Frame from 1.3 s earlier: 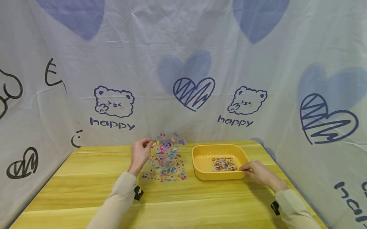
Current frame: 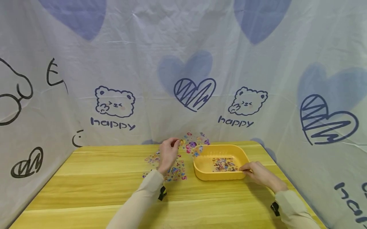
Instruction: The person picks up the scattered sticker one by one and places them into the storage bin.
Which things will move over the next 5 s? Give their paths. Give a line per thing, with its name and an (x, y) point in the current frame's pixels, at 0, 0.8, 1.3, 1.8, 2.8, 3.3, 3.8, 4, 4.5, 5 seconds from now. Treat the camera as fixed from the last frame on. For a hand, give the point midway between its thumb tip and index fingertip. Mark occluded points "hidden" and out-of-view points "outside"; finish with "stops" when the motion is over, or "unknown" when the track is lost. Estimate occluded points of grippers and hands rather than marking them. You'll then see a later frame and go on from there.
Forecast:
clear sticker sheet with pink and purple figures: (194, 144) (214, 156) (218, 161) (222, 163) stops
left hand: (179, 139) (200, 145) (207, 149) (209, 150) (200, 151) (190, 152) (177, 153) (171, 153) (156, 152) (148, 155)

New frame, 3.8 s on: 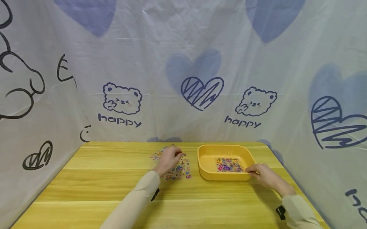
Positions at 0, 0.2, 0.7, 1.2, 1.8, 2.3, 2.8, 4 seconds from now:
clear sticker sheet with pink and white character: (159, 156) (159, 156) (159, 156) (159, 156) (164, 156) (164, 156) (162, 155) (150, 149)
left hand: (182, 152) (176, 152) (161, 150) (153, 152) (156, 156) (154, 157) (151, 154) (141, 138)

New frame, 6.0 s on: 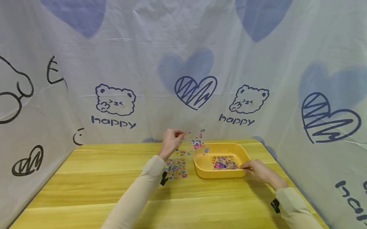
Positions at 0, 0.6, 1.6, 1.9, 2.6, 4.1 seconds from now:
clear sticker sheet with pink and white character: (194, 143) (213, 152) (217, 160) (219, 163) stops
left hand: (184, 133) (200, 142) (205, 152) (202, 151) (197, 147) (164, 157)

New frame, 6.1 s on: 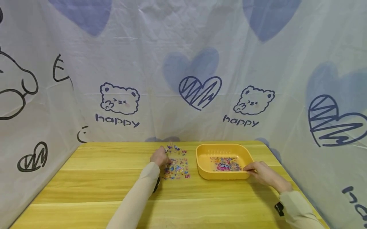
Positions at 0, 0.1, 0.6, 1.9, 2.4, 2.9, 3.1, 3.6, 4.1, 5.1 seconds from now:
clear sticker sheet with dark purple characters: (174, 151) (173, 151) (174, 150) (183, 132) (204, 137) (215, 154) (217, 157) (217, 161) stops
left hand: (168, 155) (167, 155) (163, 149) (169, 133) (189, 134) (202, 143) (204, 146) (202, 151) (201, 149) (188, 149)

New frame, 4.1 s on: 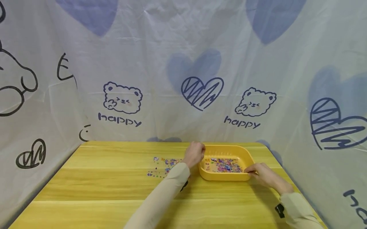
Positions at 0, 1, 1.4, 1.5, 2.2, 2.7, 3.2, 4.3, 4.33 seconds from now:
left hand: (201, 150) (189, 149) (180, 150) (178, 151) (159, 153) (158, 157) stops

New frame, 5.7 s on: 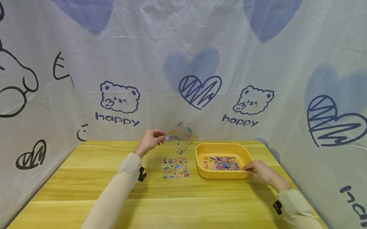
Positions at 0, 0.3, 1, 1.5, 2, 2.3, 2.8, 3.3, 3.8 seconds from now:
clear sticker sheet with pastel figures and dotted border: (181, 138) (191, 137) (200, 137) (211, 146) (216, 158) (215, 159) (216, 163) stops
left hand: (166, 135) (175, 133) (183, 134) (195, 137) (202, 145) (202, 148) (199, 148) (198, 146) (190, 145)

